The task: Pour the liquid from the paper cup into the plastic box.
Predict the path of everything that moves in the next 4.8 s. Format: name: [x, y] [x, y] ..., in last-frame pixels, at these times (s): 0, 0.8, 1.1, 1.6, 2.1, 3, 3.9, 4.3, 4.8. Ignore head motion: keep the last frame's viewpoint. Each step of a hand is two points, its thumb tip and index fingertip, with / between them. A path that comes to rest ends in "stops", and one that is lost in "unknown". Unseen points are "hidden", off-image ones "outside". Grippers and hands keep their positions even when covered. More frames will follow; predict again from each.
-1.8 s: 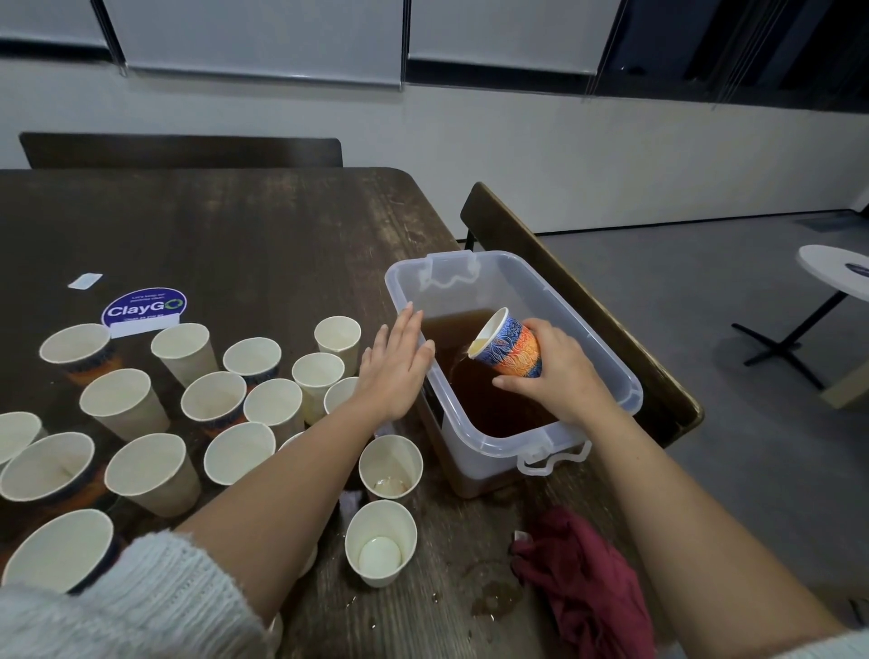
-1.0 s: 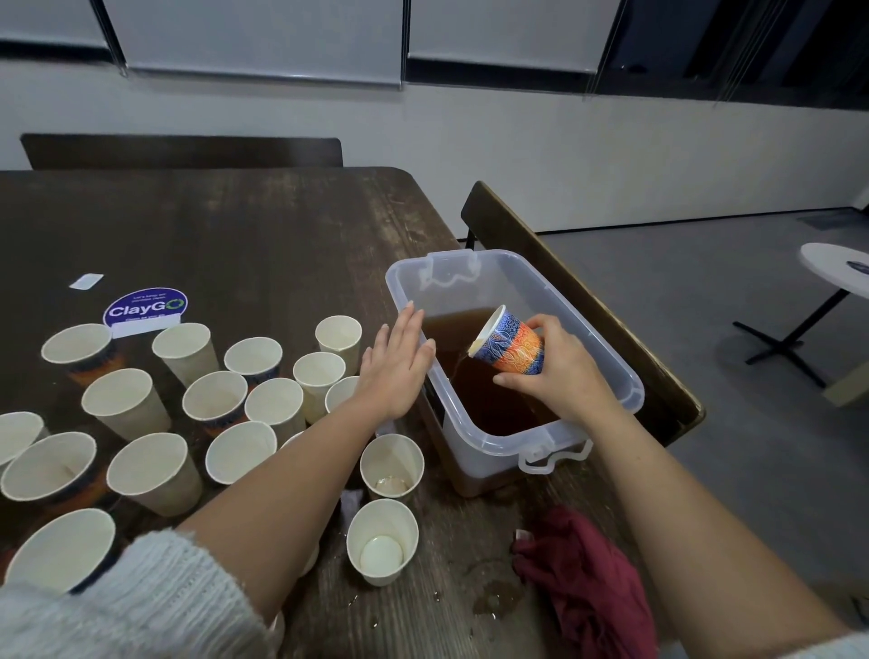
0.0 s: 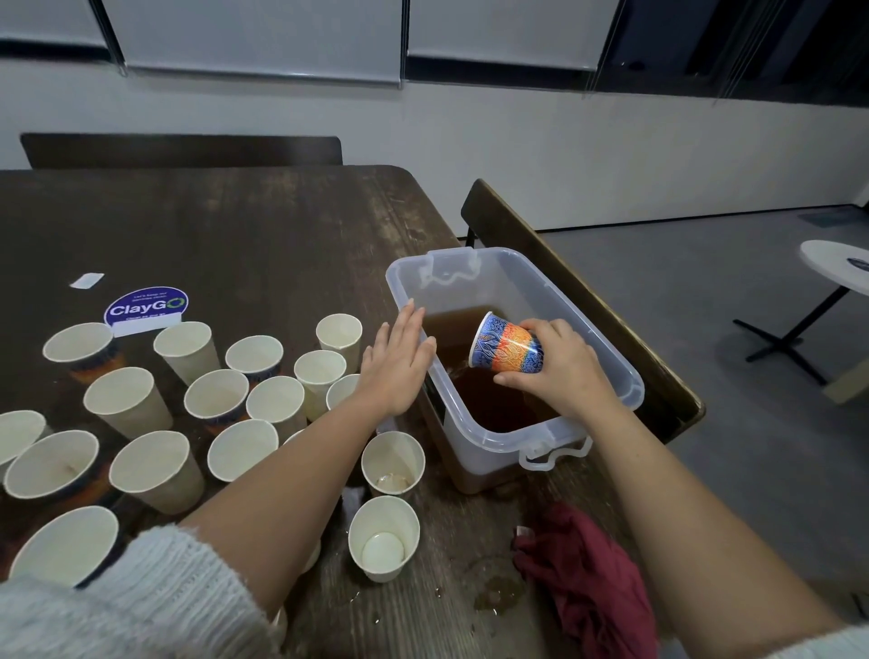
blue and orange paper cup: [506, 345] [389, 280] outside outside outside outside hidden hidden hidden
blue and orange paper cup: hidden hidden outside outside outside outside [248, 289] [478, 306] [499, 331]
left hand: [427, 334]/[420, 305] [355, 245]/[338, 232] outside outside outside outside [268, 330]/[215, 272] [489, 354]/[466, 293] [437, 335]/[426, 304]
right hand: [494, 374]/[520, 320] [370, 299]/[407, 262] outside/[34, 263] outside outside outside [245, 252]/[239, 298] [496, 285]/[480, 290] [512, 312]/[539, 291]

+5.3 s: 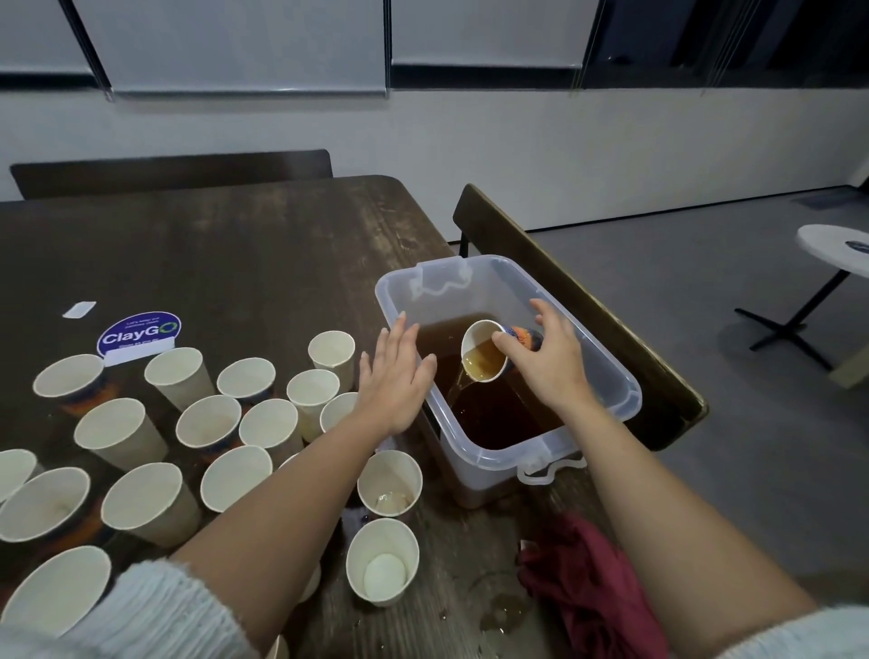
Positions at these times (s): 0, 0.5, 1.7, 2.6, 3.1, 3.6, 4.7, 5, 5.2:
blue and orange paper cup: [493, 349] [496, 351] [497, 349] [489, 339] [201, 311] outside outside stops
left hand: [427, 351]/[418, 320] [426, 351]/[417, 321] [426, 351]/[416, 321] [431, 346]/[414, 313] [236, 336]/[186, 270] outside outside outside outside
right hand: [494, 330]/[531, 293] [491, 331]/[533, 291] [484, 340]/[531, 287] [473, 338]/[520, 281] [239, 270]/[234, 294] outside outside outside outside

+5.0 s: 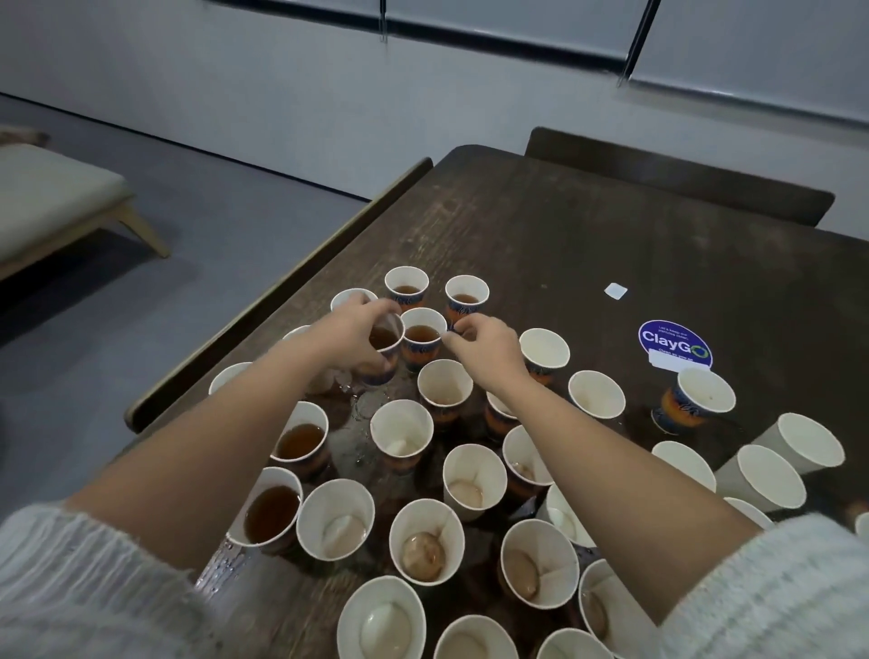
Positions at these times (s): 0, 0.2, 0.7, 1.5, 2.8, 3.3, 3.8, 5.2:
blue and orange paper cup: [380, 347] [422, 325] outside outside outside outside outside outside
left hand: [391, 366]/[400, 308] [429, 338]/[444, 270] [774, 396]/[816, 314] outside outside outside outside outside
right hand: [444, 326]/[453, 328] [450, 296]/[443, 328] [789, 350]/[722, 363] outside outside outside outside outside

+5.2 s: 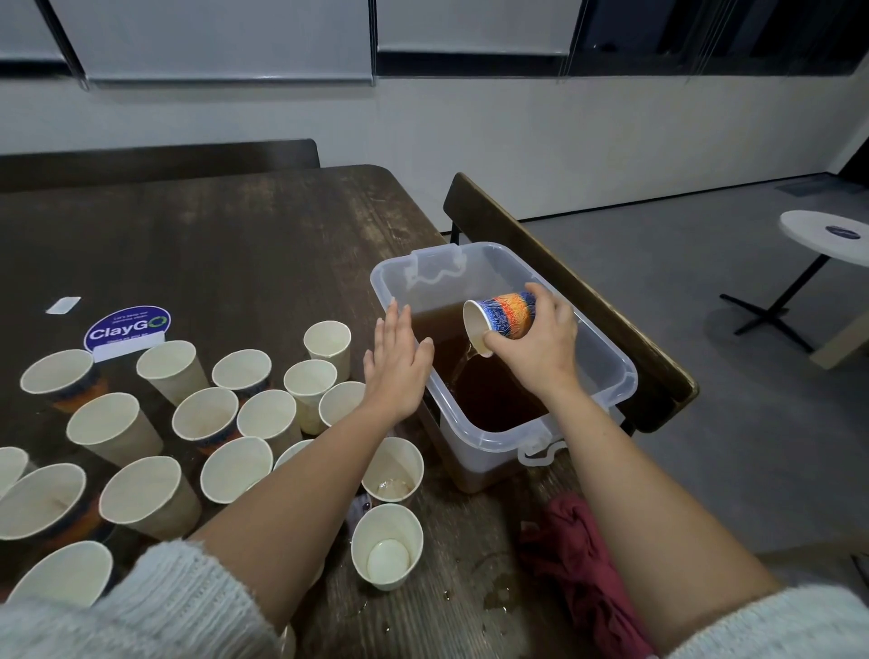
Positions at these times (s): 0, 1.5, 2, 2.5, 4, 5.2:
blue and orange paper cup: [500, 319] outside outside outside hidden hidden
blue and orange paper cup: hidden outside outside outside [470, 309] [519, 329]
left hand: [423, 335]/[406, 301] outside outside outside [434, 355]/[397, 294] [448, 387]/[434, 339]
right hand: [484, 331]/[529, 280] outside outside outside [473, 306]/[499, 301] [508, 329]/[562, 301]

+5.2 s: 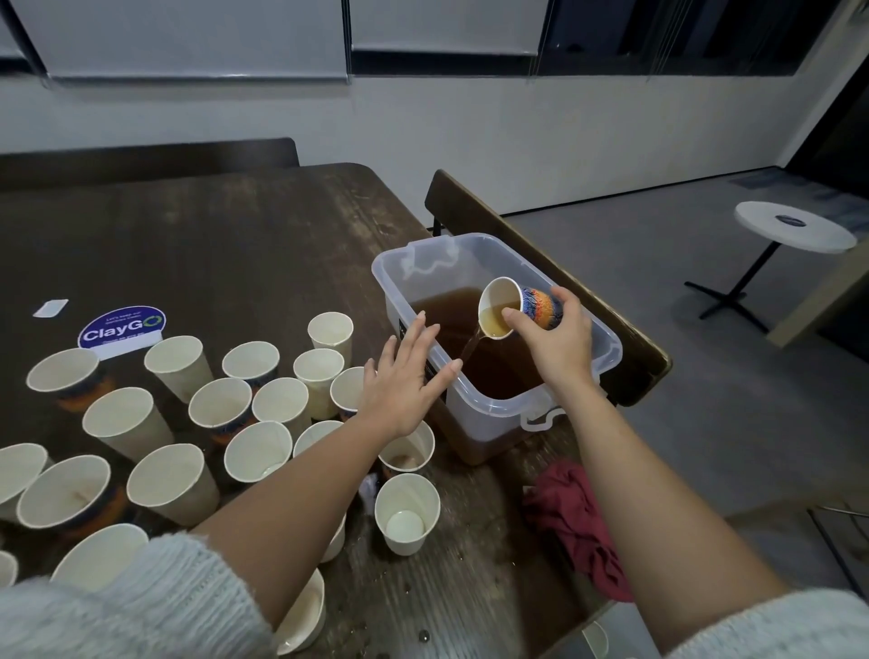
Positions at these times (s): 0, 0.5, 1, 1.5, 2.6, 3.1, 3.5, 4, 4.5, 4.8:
blue and orange paper cup: [519, 307] [520, 310] [518, 311] [518, 315] [382, 285] outside hidden outside outside outside
left hand: [457, 362]/[438, 321] [455, 361]/[437, 321] [456, 361]/[437, 321] [457, 361]/[437, 321] [374, 356]/[334, 290] outside unknown
right hand: [508, 308]/[554, 282] [506, 309]/[556, 281] [502, 313]/[555, 280] [497, 319]/[551, 280] [386, 277]/[405, 275] outside outside outside outside unknown

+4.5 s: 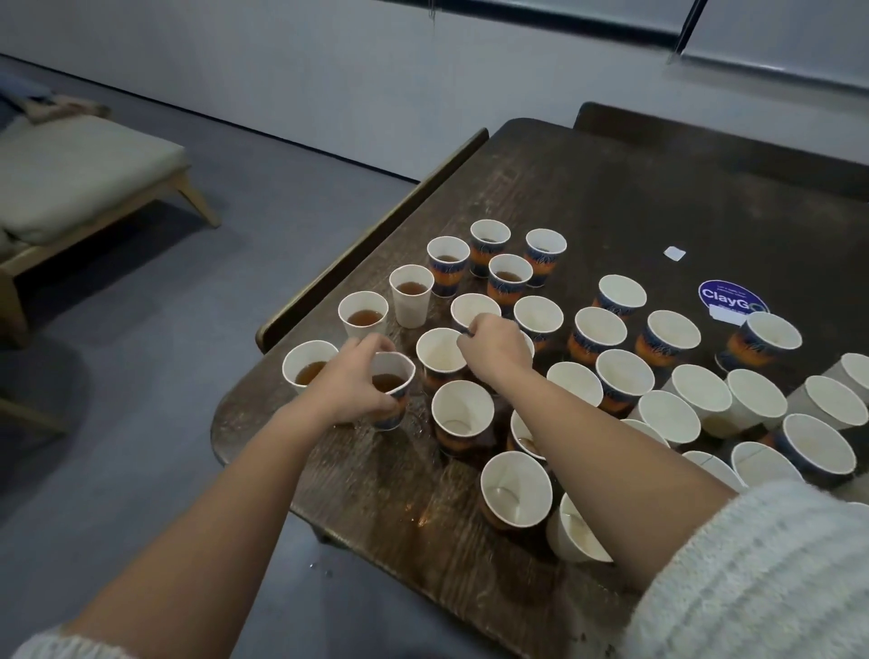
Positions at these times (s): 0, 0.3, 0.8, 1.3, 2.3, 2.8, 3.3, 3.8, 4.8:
blue and orange paper cup: [388, 390] [398, 344] [636, 313] outside outside outside outside outside outside
left hand: [398, 398]/[395, 346] [413, 352]/[407, 293] [651, 336]/[661, 223] outside outside outside outside outside outside
right hand: [465, 335]/[471, 335] [414, 289]/[416, 313] [654, 287]/[612, 301] outside outside outside outside outside outside

